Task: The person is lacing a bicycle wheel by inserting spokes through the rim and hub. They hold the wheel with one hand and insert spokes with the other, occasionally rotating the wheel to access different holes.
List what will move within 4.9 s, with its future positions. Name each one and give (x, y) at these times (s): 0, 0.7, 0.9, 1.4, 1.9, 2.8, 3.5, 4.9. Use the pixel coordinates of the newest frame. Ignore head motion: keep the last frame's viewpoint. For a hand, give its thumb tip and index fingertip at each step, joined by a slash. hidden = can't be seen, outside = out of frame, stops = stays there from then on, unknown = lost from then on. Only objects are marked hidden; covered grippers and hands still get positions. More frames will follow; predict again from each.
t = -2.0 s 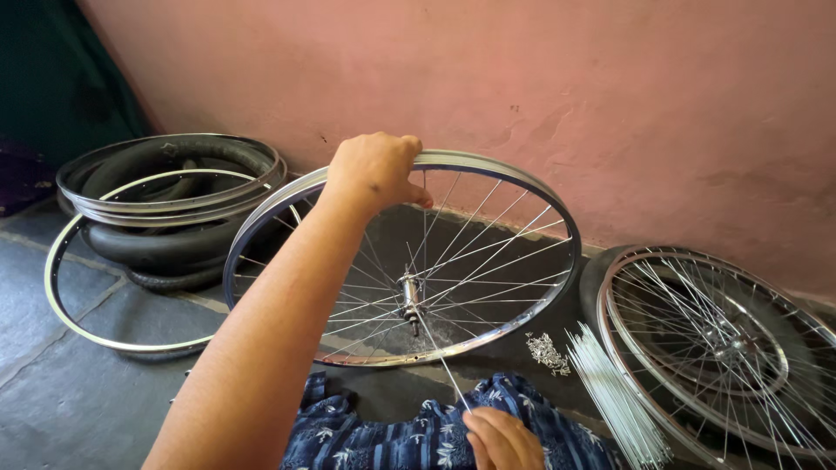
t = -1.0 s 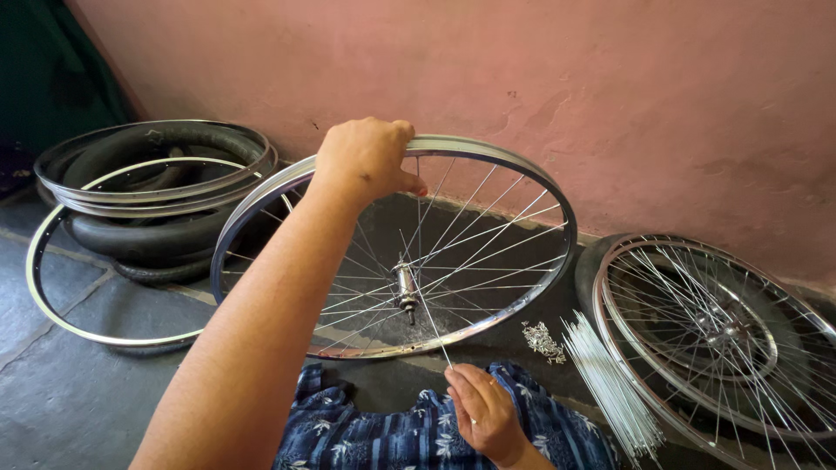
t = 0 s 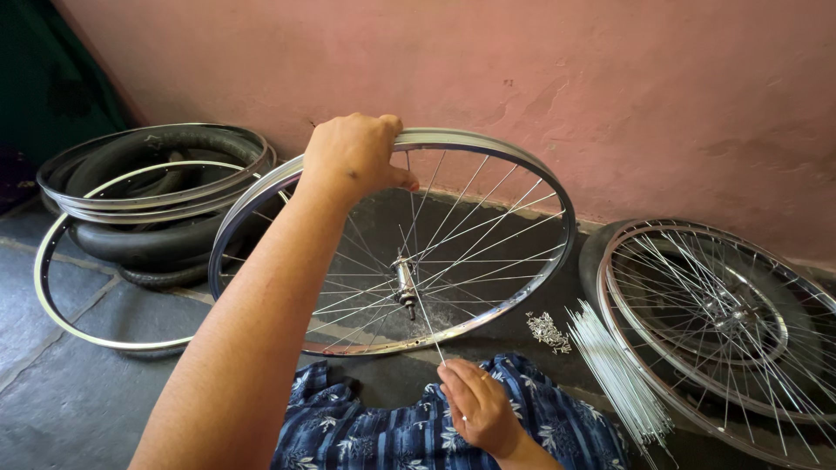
partly laced bicycle wheel: (401, 261) (401, 260) (405, 261) (403, 251) (416, 247) (415, 261) (414, 259) (476, 246)
thin metal spoke: (425, 313) (407, 261) hidden hidden hidden hidden hidden hidden
thin metal spoke: hidden hidden hidden hidden (617, 381) (446, 366) (427, 326) hidden
left hand: (414, 189)/(386, 146) (414, 187)/(386, 147) (419, 188)/(394, 144) (419, 172)/(392, 129) (433, 169)/(407, 124) (442, 188)/(418, 141) (443, 186)/(419, 142) (351, 212)/(337, 217)
right hand: (442, 384)/(442, 368) (414, 315)/(425, 295) (431, 318)/(454, 283) (630, 433)/(640, 421) (644, 427)/(646, 425) (492, 465)/(501, 465) (443, 400)/(447, 397) (627, 433)/(626, 424)

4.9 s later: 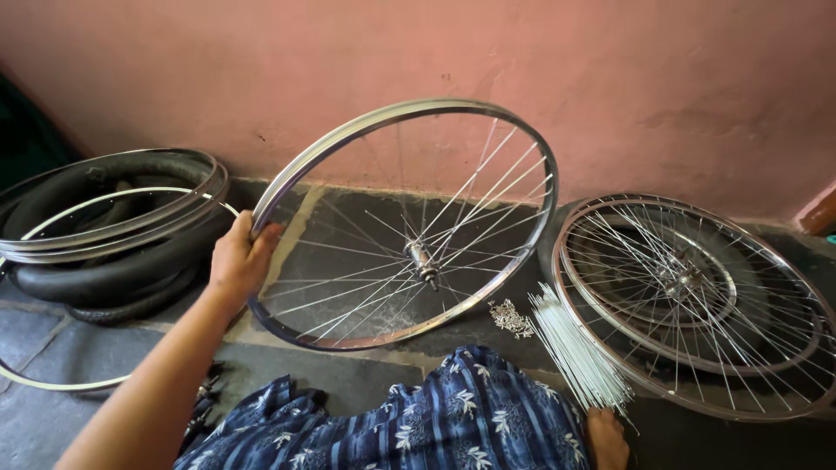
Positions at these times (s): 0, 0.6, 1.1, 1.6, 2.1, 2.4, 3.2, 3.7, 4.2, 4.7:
partly laced bicycle wheel: (413, 244) (348, 266) (370, 258) (363, 260) stops
thin metal spoke: hidden (566, 350) (461, 381) (428, 333) (393, 329) (388, 334) (352, 240) hidden hidden hidden
thin metal spoke: hidden hidden hidden hidden hidden hidden hidden hidden (567, 357) (513, 341)
left hand: (279, 225)/(266, 231) (319, 171)/(288, 147) (364, 186)/(355, 133) (359, 187)/(345, 136) (357, 189)/(343, 135) (354, 188)/(340, 133) (360, 190)/(349, 139) (357, 181)/(339, 131) (360, 185)/(342, 134) (367, 187)/(352, 134)
right hand: (587, 408)/(586, 399) (602, 386)/(603, 383) outside/(537, 461) (475, 389)/(477, 375) (415, 394)/(416, 382) (402, 411)/(401, 390) (402, 319)/(420, 274) (573, 398)/(583, 390) (588, 406)/(593, 400) (584, 440)/(583, 427)

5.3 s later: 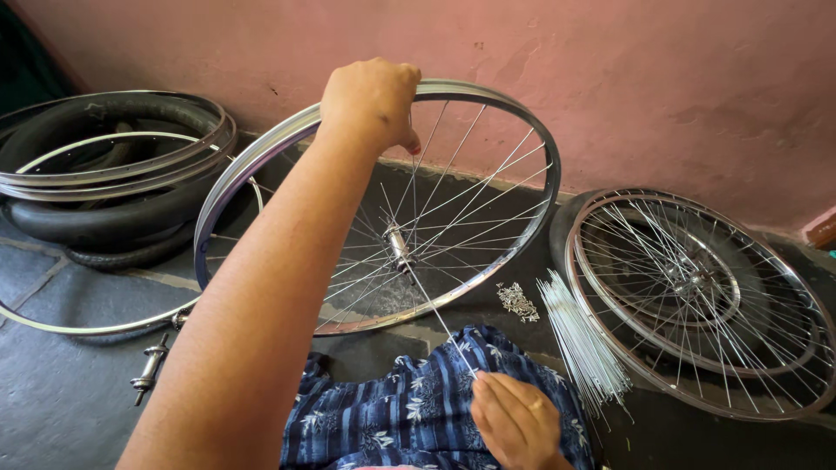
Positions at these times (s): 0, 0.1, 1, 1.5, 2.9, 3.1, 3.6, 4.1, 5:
thin metal spoke: (439, 317) (434, 313) (419, 320) (400, 323) hidden hidden hidden hidden hidden
thin metal spoke: hidden hidden hidden hidden hidden hidden (568, 347) (501, 330) (403, 279)
left hand: (412, 157)/(403, 96) (411, 156)/(402, 97) (411, 156)/(401, 96) (411, 157)/(401, 97) (396, 153)/(382, 97) (393, 140)/(376, 86) (388, 136)/(367, 81) (380, 140)/(355, 84) (392, 154)/(374, 100)
right hand: (474, 386)/(481, 381) (457, 379)/(464, 368) (439, 389)/(439, 377) (406, 399)/(406, 388) (508, 322)/(520, 304) (574, 384)/(587, 374) (592, 391)/(598, 391) (542, 388)/(540, 372) (432, 329)/(430, 317)

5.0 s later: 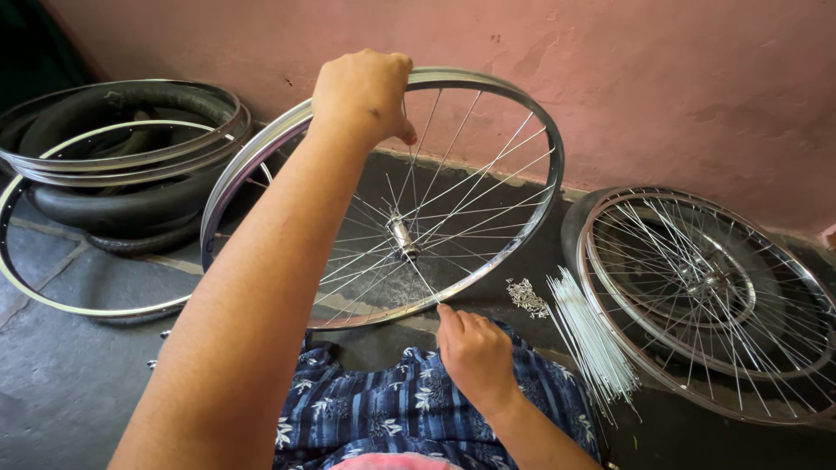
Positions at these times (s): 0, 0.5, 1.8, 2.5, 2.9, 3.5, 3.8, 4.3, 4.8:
partly laced bicycle wheel: (395, 219) (396, 219) (430, 214) (401, 233) (407, 235) (398, 239) (394, 237) (399, 239) (404, 243)
thin metal spoke: (417, 270) (390, 223) hidden hidden hidden hidden hidden hidden hidden
thin metal spoke: hidden hidden hidden hidden hidden (589, 356) (500, 343) (432, 358) (418, 338)
left hand: (409, 145)/(393, 91) (412, 144)/(396, 91) (279, 193)/(273, 188) (393, 138)/(384, 72) (393, 144)/(393, 87) (372, 147)/(365, 88) (372, 145)/(363, 87) (382, 143)/(376, 92) (393, 145)/(391, 101)
right hand: (443, 321)/(442, 308) (399, 275)/(415, 236) (594, 396)/(595, 395) (599, 414)/(607, 395) (643, 431)/(646, 419) (557, 401)/(560, 394) (520, 424)/(515, 417) (461, 453)/(458, 446) (434, 420)/(434, 412)

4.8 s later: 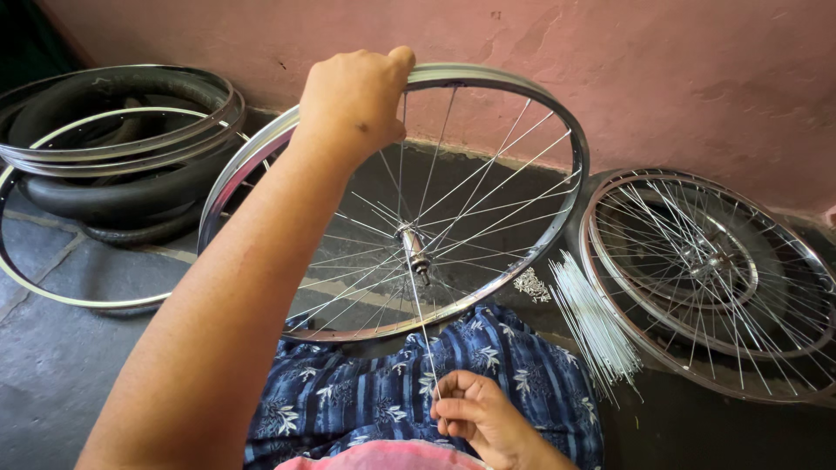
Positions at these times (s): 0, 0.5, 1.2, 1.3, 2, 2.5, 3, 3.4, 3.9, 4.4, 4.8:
thin metal spoke: (422, 324) (417, 320) (419, 316) (420, 317) (400, 213) hidden hidden hidden hidden hidden hidden
left hand: (393, 127)/(391, 81) (392, 120)/(399, 84) (398, 128)/(398, 85) (395, 124)/(399, 86) (401, 123)/(407, 89) (385, 133)/(379, 73) (374, 133)/(361, 70) (373, 130)/(355, 75) (383, 126)/(378, 80) (425, 128)/(430, 45) (272, 197)/(237, 155)
right hand: (439, 404)/(439, 397) (432, 385)/(430, 380) (432, 382)/(431, 377) (431, 382)/(430, 377) (459, 314)/(461, 286) outside outside outside (603, 435)/(609, 395) (596, 388)/(605, 367) (595, 349)/(595, 356)

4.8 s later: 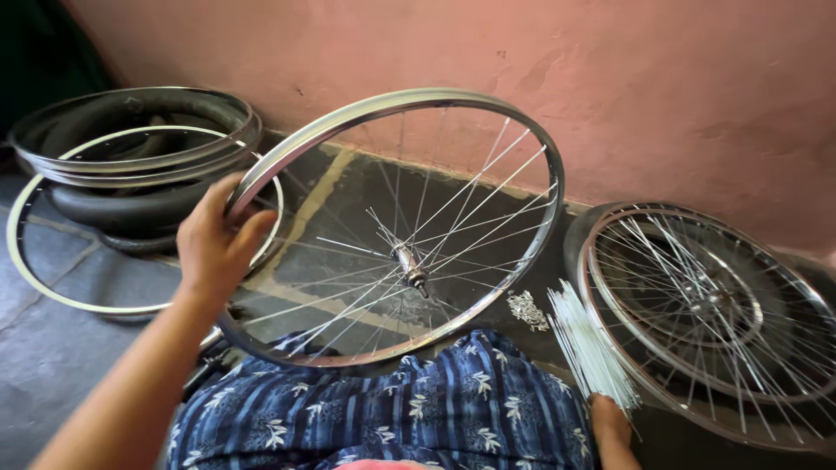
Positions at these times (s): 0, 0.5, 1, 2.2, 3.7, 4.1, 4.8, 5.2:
partly laced bicycle wheel: (400, 247) (374, 251) (401, 248) (402, 259) (403, 252) (412, 248) (397, 253) (397, 256)
thin metal spoke: hidden hidden (567, 370) (439, 320) hidden hidden hidden hidden
left hand: (277, 214)/(247, 174) (375, 124)/(369, 90) (474, 126)/(450, 106) (501, 154)/(474, 132) (497, 142)/(471, 119) (512, 144)/(490, 124) (482, 142)/(457, 122) (480, 133)/(455, 116)
right hand: (591, 382)/(591, 389) (596, 381)/(596, 396) (594, 442)/(593, 421) (476, 388)/(474, 364) (574, 378)/(584, 372) (577, 387)/(583, 387) (599, 383)/(606, 385) (610, 431)/(610, 415)

